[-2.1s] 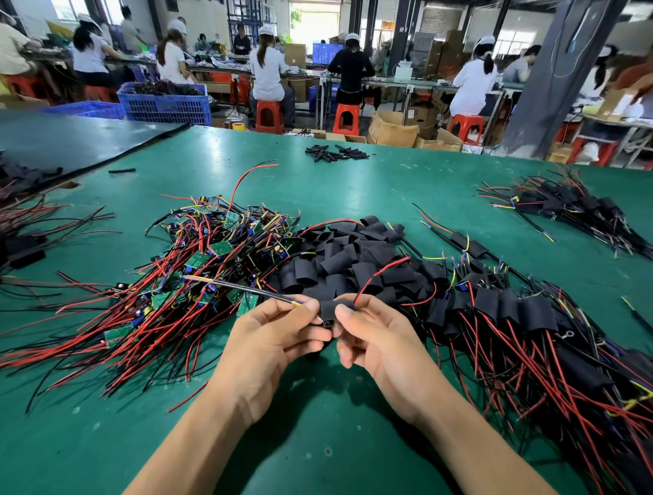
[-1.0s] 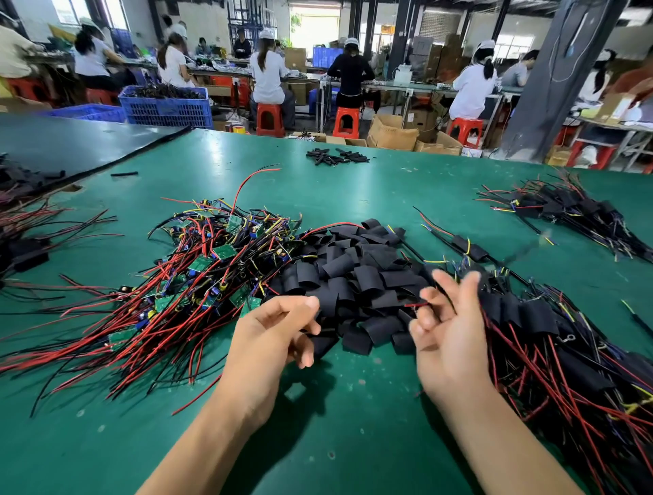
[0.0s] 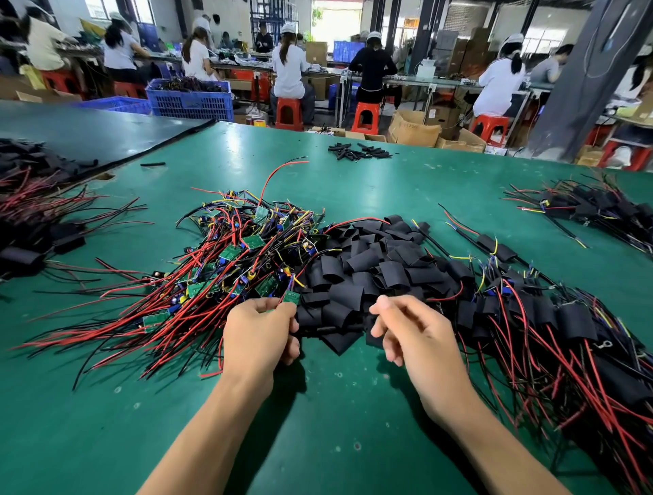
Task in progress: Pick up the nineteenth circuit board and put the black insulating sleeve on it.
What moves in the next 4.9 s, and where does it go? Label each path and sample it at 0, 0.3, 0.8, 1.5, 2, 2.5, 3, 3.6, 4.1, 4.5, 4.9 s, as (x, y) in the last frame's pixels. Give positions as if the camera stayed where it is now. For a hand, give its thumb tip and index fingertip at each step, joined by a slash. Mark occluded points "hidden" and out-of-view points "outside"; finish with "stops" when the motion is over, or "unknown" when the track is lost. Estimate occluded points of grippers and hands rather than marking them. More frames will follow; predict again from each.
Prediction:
green circuit board with wires and ring terminal: (291, 299) (300, 296) (360, 279) (371, 315) (362, 308) (330, 309) (308, 287) (314, 297) (319, 293) (319, 290) (309, 287)
black insulating sleeve: hidden hidden hidden hidden hidden hidden hidden (422, 331) (433, 291) (416, 291) (429, 277)
left hand: (290, 308)/(286, 305) (301, 303)/(302, 306) (345, 304)/(362, 297) (355, 298)/(372, 307) (347, 300)/(363, 297) (318, 289)/(324, 298) (296, 276)/(300, 282) (302, 287)/(309, 291) (306, 285)/(310, 284) (312, 288)/(312, 285) (301, 282)/(304, 288)
right hand: (379, 298)/(370, 316) (366, 309)/(358, 321) (366, 304)/(349, 301) (363, 337)/(358, 343) (359, 314)/(361, 333) (407, 286)/(384, 301) (404, 321)/(403, 315) (415, 341)/(404, 315) (419, 295)/(428, 279) (408, 302)/(416, 277) (424, 283)/(422, 274)

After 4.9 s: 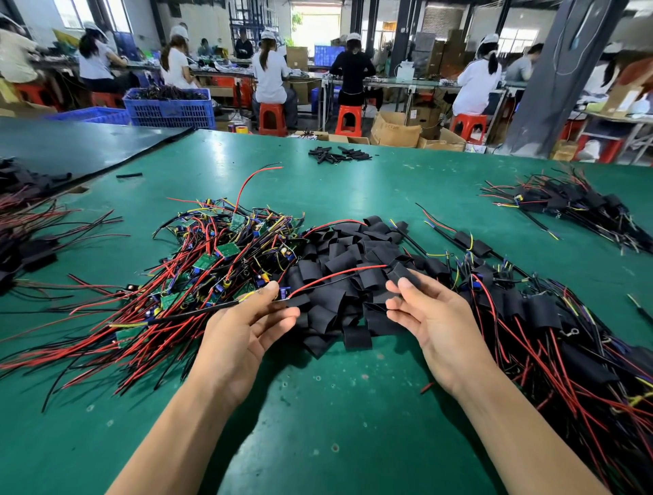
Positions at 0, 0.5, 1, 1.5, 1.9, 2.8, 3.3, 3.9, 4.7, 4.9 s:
green circuit board with wires and ring terminal: (283, 293) (284, 298) (285, 298) (290, 297) (298, 300) (328, 295) (330, 306) (331, 302) (328, 306) (330, 308)
black insulating sleeve: (403, 277) (394, 285) (396, 292) (386, 294) (384, 287) (353, 298) (349, 304) (347, 301) (343, 305) (344, 308)
left hand: (275, 288)/(280, 293) (280, 290)/(286, 301) (279, 290)/(284, 302) (285, 287)/(290, 300) (295, 292)/(293, 298) (319, 308)/(327, 303) (324, 322)/(325, 305) (326, 320)/(328, 302) (327, 319)/(327, 306) (329, 321)/(327, 309)
right hand: (398, 283)/(396, 274) (392, 285)/(389, 285) (395, 289)/(396, 297) (388, 293)/(389, 302) (389, 284)/(390, 292) (353, 308)/(349, 297) (351, 304)/(347, 304) (355, 299)/(350, 307) (347, 307)/(337, 304) (345, 305)/(343, 309)

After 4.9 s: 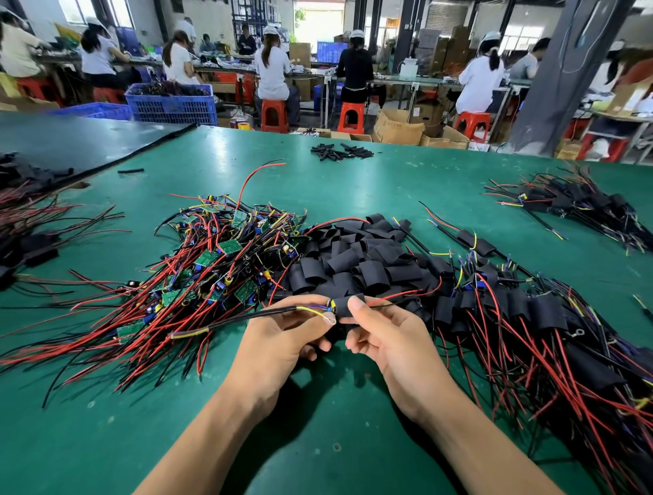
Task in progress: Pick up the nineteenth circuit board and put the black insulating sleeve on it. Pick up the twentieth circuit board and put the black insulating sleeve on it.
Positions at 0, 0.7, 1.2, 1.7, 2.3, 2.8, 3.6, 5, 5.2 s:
left hand: (331, 319)/(330, 307) (332, 320)/(336, 304) (334, 326)/(335, 306) (345, 334)/(345, 307) (343, 323)/(350, 303) (331, 317)/(344, 313) (332, 317)/(328, 300) (296, 291)/(301, 290) (331, 311)/(333, 311)
right hand: (348, 303)/(345, 307) (345, 300)/(335, 307) (362, 291)/(328, 296) (360, 293)/(327, 329) (353, 297)/(335, 333) (347, 298)/(320, 305) (342, 314)/(331, 325) (378, 296)/(370, 295) (358, 308)/(361, 277)

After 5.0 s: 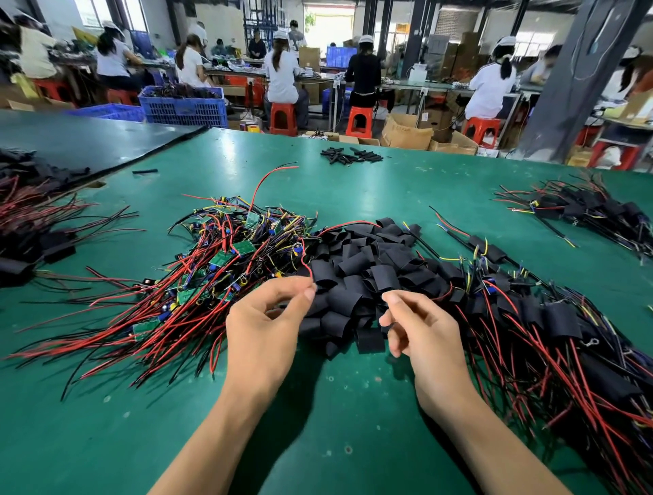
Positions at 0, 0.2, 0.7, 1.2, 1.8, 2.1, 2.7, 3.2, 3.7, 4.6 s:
green circuit board with wires: (297, 250) (298, 261) (303, 265) (298, 262) (374, 208) (403, 269) (358, 318) (346, 324) (287, 310) (275, 303)
left hand: (309, 293)/(314, 292) (343, 314)/(346, 314) (340, 318)/(332, 318) (292, 293)/(285, 297) (258, 269)/(265, 266) (303, 294)/(309, 301) (344, 300)/(350, 321) (349, 323)/(337, 319) (302, 301)/(304, 296) (289, 294)/(281, 292)
right hand: (389, 299)/(381, 299) (370, 311)/(373, 281) (351, 328)/(331, 294) (291, 265)/(314, 274) (371, 203)/(377, 219) (404, 268)/(402, 282) (367, 309)/(363, 319) (357, 316)/(348, 318) (378, 299)/(369, 293) (373, 319)/(378, 307)

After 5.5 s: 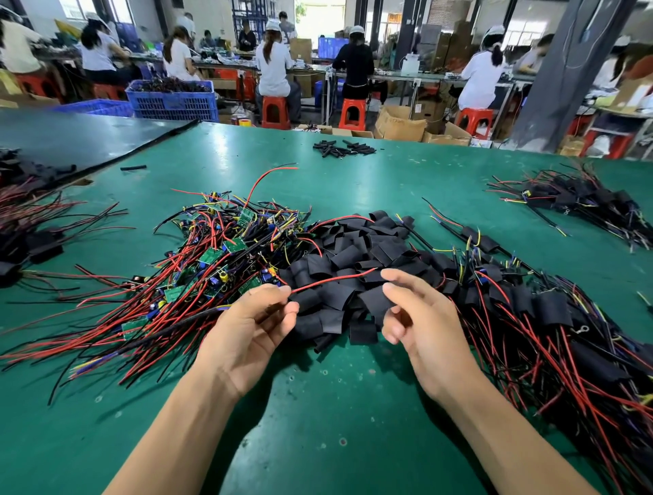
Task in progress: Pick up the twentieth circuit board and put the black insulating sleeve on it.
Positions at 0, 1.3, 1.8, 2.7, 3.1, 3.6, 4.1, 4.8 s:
green circuit board with wires: (273, 303) (276, 301) (305, 303) (338, 298) (335, 296) (334, 298) (340, 302) (331, 311)
black insulating sleeve: (377, 303) (392, 283) (354, 297) (362, 298) (363, 295) (358, 298) (366, 302) (360, 314)
left hand: (289, 292)/(286, 289) (292, 294)/(285, 288) (327, 299)/(321, 296) (332, 291)/(336, 298) (330, 294)/(327, 304) (327, 293)/(332, 298) (332, 292)/(334, 314) (323, 282)/(331, 326)
right hand: (382, 287)/(380, 277) (405, 266)/(409, 291) (365, 294)/(369, 289) (376, 285)/(388, 296) (379, 288)/(383, 295) (373, 290)/(373, 302) (379, 282)/(375, 308) (364, 284)/(361, 314)

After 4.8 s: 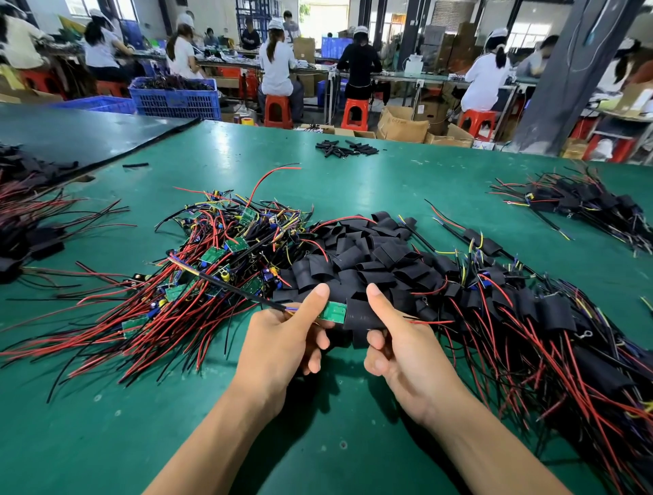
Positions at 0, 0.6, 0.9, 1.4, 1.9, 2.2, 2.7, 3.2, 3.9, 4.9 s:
green circuit board with wires: (334, 312) (340, 303) (337, 302) (337, 301) (336, 308) (336, 302) (340, 305) (344, 301) (344, 309) (341, 310)
black insulating sleeve: (362, 315) (363, 310) (358, 302) (359, 297) (355, 306) (353, 302) (356, 304) (362, 306) (357, 308) (354, 305)
left hand: (326, 283)/(333, 328) (335, 295)/(334, 321) (333, 305)/(333, 304) (333, 308)/(333, 295) (335, 310)/(333, 304) (328, 303)/(334, 300) (334, 309)/(338, 302) (335, 308)/(340, 309) (349, 317)/(349, 310) (338, 312)/(342, 306)
right hand: (367, 286)/(363, 316) (368, 289)/(353, 308) (369, 293)/(348, 293) (365, 299)/(362, 287) (361, 301)/(368, 307) (359, 298)/(360, 306) (357, 292)/(356, 301) (369, 293)/(354, 305) (361, 292)/(342, 311) (369, 288)/(350, 277)

